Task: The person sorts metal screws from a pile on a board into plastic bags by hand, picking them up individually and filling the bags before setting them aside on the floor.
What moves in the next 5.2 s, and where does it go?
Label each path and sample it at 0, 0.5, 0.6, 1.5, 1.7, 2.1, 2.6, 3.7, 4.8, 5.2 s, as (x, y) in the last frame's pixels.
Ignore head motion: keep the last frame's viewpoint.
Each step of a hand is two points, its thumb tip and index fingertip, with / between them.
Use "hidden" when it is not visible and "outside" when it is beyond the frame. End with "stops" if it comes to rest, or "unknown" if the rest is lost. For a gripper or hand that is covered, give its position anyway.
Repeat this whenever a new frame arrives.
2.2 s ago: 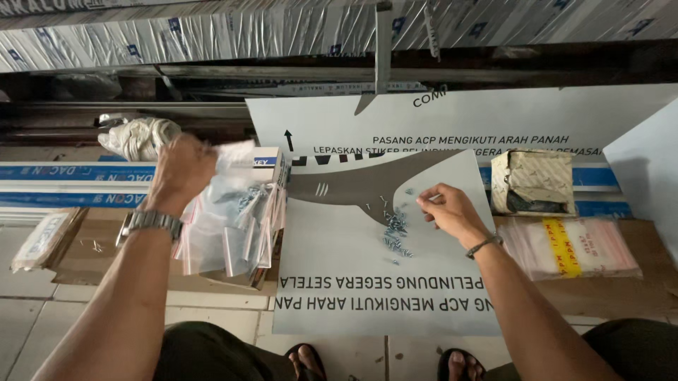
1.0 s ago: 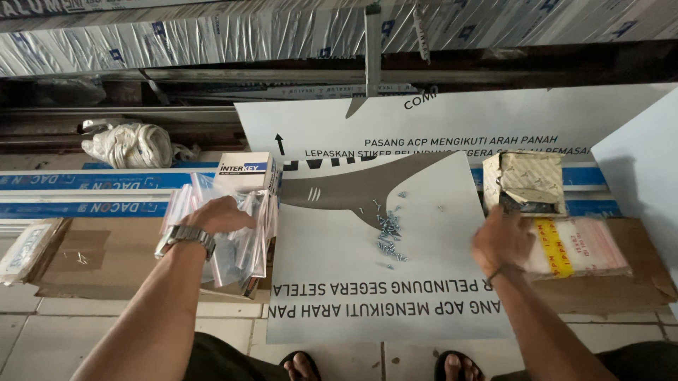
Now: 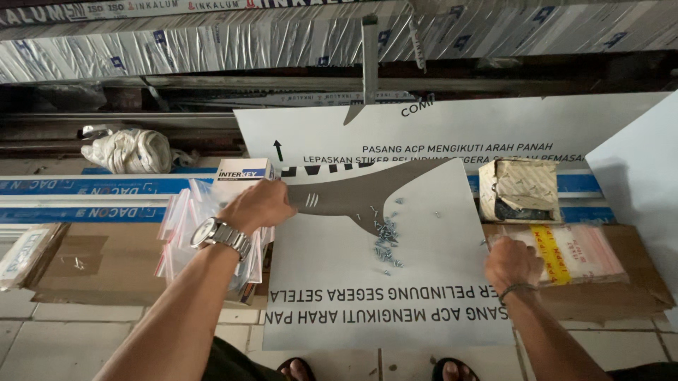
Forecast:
small clear zip bag: hidden hidden hidden (389, 213) (383, 215) (375, 215) (375, 216) (375, 214) (379, 214) (388, 217)
left hand: (285, 212)/(283, 221) (292, 219)/(285, 224) (291, 220)/(286, 225) (386, 186)/(390, 203) (383, 186)/(385, 201) (369, 199)/(373, 207) (366, 200)/(374, 200) (375, 203)/(376, 204) (378, 201)/(375, 212) (392, 184)/(373, 193)
right hand: (492, 250)/(498, 259) (494, 235)/(494, 234) (496, 234)/(494, 240) (389, 197)/(395, 197) (382, 197)/(389, 198) (369, 209)/(372, 205) (371, 207)/(373, 202) (372, 207)/(372, 204) (381, 199)/(384, 204) (395, 191)/(391, 195)

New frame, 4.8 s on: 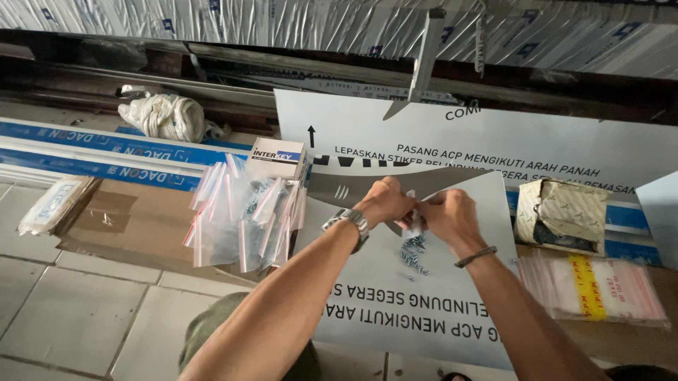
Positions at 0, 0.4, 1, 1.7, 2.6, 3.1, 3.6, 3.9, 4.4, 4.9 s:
small clear zip bag: (413, 218) (423, 224) (426, 218) (439, 223) (393, 214) (387, 219) (388, 214) (384, 215) stops
left hand: (414, 205)/(408, 216) (432, 190)/(411, 196) (439, 218)/(421, 187) (453, 252)/(429, 210) (397, 236)/(392, 209) (391, 242)/(384, 214) (393, 235)/(388, 208) (389, 238)/(381, 206) stops
right hand: (418, 203)/(420, 209) (434, 198)/(430, 201) (433, 210)/(435, 208) (442, 218)/(441, 210) (429, 266)/(433, 251) (417, 258)/(424, 251) (418, 254)/(423, 249) (426, 244)/(425, 227) (424, 245)/(428, 241) (429, 246)/(431, 244)

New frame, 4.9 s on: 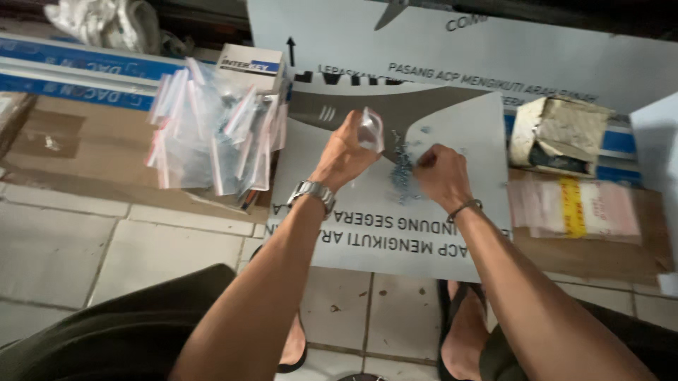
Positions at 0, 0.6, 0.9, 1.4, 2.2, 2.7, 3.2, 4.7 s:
small clear zip bag: (370, 132) (372, 144) (372, 144) (372, 146) (361, 138) (357, 141) stops
left hand: (378, 160)/(371, 122) (385, 167)/(377, 135) (389, 168)/(373, 134) (387, 168)/(373, 141) (363, 162)/(360, 123) (361, 164)/(356, 129) (360, 164)/(356, 129) (360, 163)/(354, 136)
right hand: (419, 168)/(420, 166) (407, 132)/(405, 127) (395, 143)/(388, 140) (384, 134)/(380, 131) (418, 181)/(424, 163) (417, 176)/(419, 174) (413, 171)/(412, 165) (412, 171)/(410, 169)

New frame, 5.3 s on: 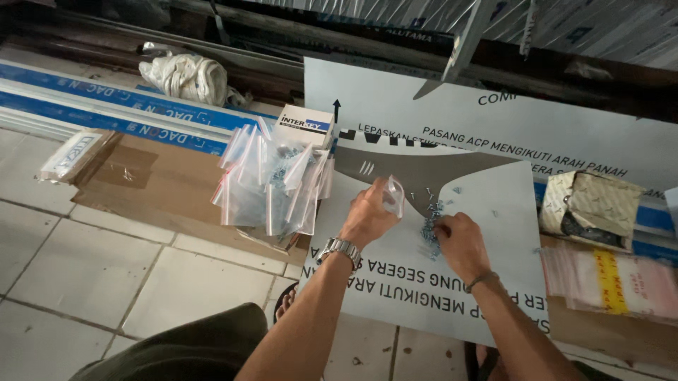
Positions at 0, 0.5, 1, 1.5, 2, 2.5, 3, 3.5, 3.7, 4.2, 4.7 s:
small metal screws: hidden (442, 206) (386, 192) hidden hidden hidden hidden hidden hidden hidden hidden
left hand: (395, 217)/(393, 190) (396, 221)/(391, 192) (392, 221)/(386, 184) (386, 220)/(389, 193) (398, 212)/(394, 185) (384, 216)/(389, 174) (381, 218)/(392, 187) (382, 219)/(390, 190) (384, 218)/(390, 189) (383, 213)/(388, 184) (383, 218)/(390, 190)
right hand: (440, 228)/(438, 226) (444, 211)/(446, 209) (393, 195)/(390, 192) (392, 199)/(388, 197) (396, 190)/(401, 189) (443, 239)/(449, 221) (446, 223)/(444, 222) (452, 232)/(450, 228) (447, 223)/(444, 217) (443, 224)/(431, 206) (436, 220)/(435, 220)

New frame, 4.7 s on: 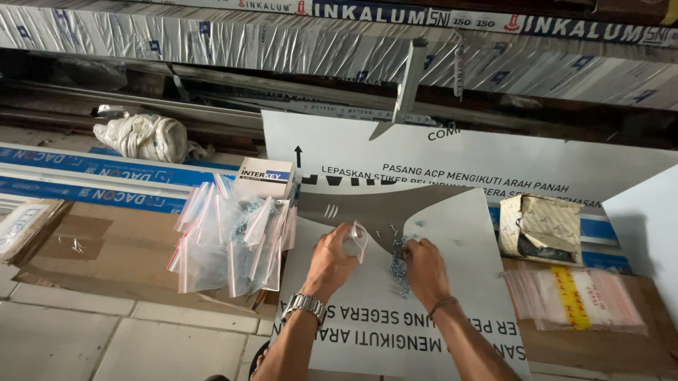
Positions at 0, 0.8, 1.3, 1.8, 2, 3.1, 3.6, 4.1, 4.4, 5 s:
small metal screws: hidden hidden hidden hidden hidden hidden hidden (407, 243) (408, 219) hidden
right hand: (407, 255)/(406, 256) (361, 238)/(358, 234) (351, 242)/(351, 238) (421, 242)/(427, 223) (425, 256)/(428, 244) (416, 254)/(421, 260) (411, 243)/(411, 237) (410, 245)/(410, 245) (406, 223)/(408, 222) (353, 228)/(359, 233)

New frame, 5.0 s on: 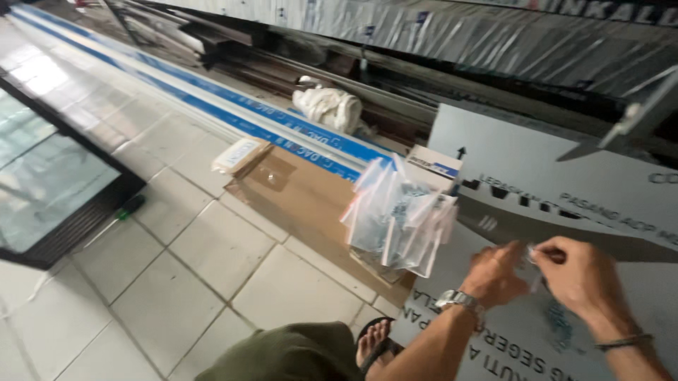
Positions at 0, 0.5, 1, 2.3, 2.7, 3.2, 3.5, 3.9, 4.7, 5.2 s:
small clear zip bag: (529, 269) (526, 266) (525, 259) (518, 256) (523, 254) (530, 252) (529, 253) (534, 259) (537, 283) (548, 272)
small metal screws: hidden hidden hidden (573, 319) (601, 286) (580, 249) hidden hidden hidden hidden
left hand: (525, 285)/(523, 257) (526, 282)/(525, 256) (515, 279)/(522, 246) (521, 278)/(523, 239) (518, 277)/(526, 243) (562, 291)/(534, 245) (544, 284)/(530, 244) (550, 277)/(536, 237) (522, 260)/(529, 262) (564, 292)/(526, 257)
right hand: (533, 254)/(536, 261) (530, 255)/(534, 266) (602, 301)/(577, 297) (577, 323)/(570, 316) (601, 294)/(602, 284) (576, 264)/(573, 242) (560, 270)/(538, 263) (565, 281)/(540, 276) (587, 288)/(581, 285) (580, 275)/(566, 266)

